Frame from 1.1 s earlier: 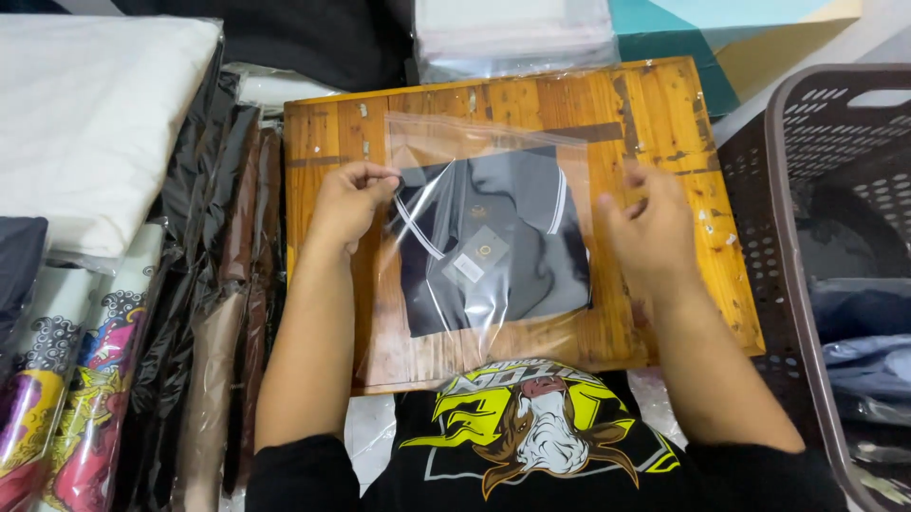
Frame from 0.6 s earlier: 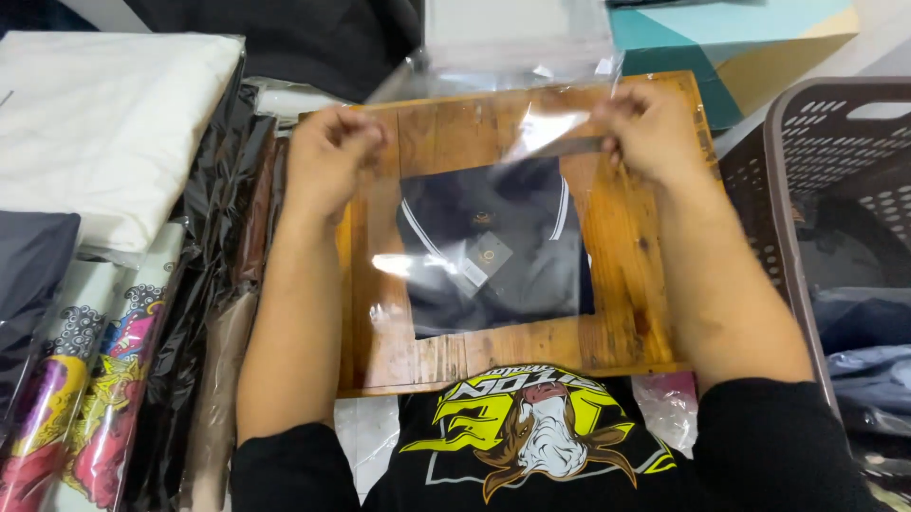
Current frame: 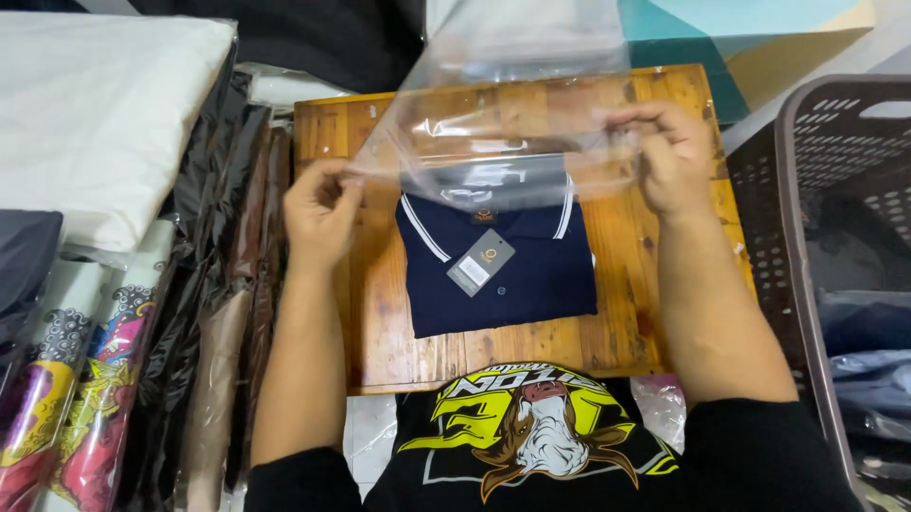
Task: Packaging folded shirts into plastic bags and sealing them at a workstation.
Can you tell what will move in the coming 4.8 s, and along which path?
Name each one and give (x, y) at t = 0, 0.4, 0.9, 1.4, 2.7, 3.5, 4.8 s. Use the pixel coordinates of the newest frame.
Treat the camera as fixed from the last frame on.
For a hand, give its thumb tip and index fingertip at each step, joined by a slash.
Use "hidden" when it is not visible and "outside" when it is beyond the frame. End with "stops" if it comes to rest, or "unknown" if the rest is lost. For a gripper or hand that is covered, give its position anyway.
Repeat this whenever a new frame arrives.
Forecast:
clear plastic bag: (505, 92) (490, 149) (509, 132) (510, 129) (523, 135) (507, 164) (470, 166)
navy polo shirt with white trim: (497, 249) (497, 249) (499, 250) (504, 247) (497, 237) (494, 239) (603, 268)
left hand: (357, 181)/(356, 171) (395, 205)/(396, 201) (421, 213)/(416, 206) (448, 241)/(423, 226) (432, 186)/(422, 192) (437, 193)/(425, 196) (537, 298)/(518, 202)
right hand: (639, 134)/(620, 107) (574, 187)/(599, 142) (558, 234)/(587, 205) (554, 212)/(551, 159) (478, 233)/(517, 177) (436, 265)/(468, 212) (589, 279)/(593, 244)

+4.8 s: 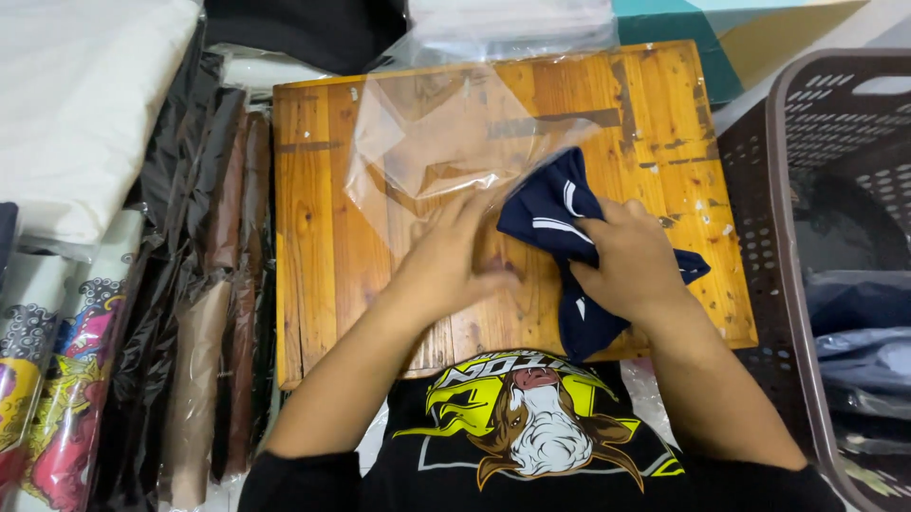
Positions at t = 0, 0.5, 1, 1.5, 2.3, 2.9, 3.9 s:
clear plastic bag: (448, 149) (459, 151) (452, 153) (446, 142) (490, 127) (461, 130) (476, 155)
navy polo shirt with white trim: (587, 253) (661, 225) (583, 254) (573, 253) (546, 249) (508, 209) (486, 210)
left hand: (520, 285)/(499, 187) (495, 219)/(516, 195) (499, 233)/(499, 205) (470, 212)/(487, 176) (492, 213)/(534, 180) (498, 228)/(551, 201) (426, 200)/(387, 189)
right hand: (574, 264)/(578, 229) (654, 239)/(656, 205) (577, 268)/(575, 236) (558, 260)/(561, 234) (515, 237)/(535, 207) (495, 203)/(505, 146) (505, 271)/(502, 225)

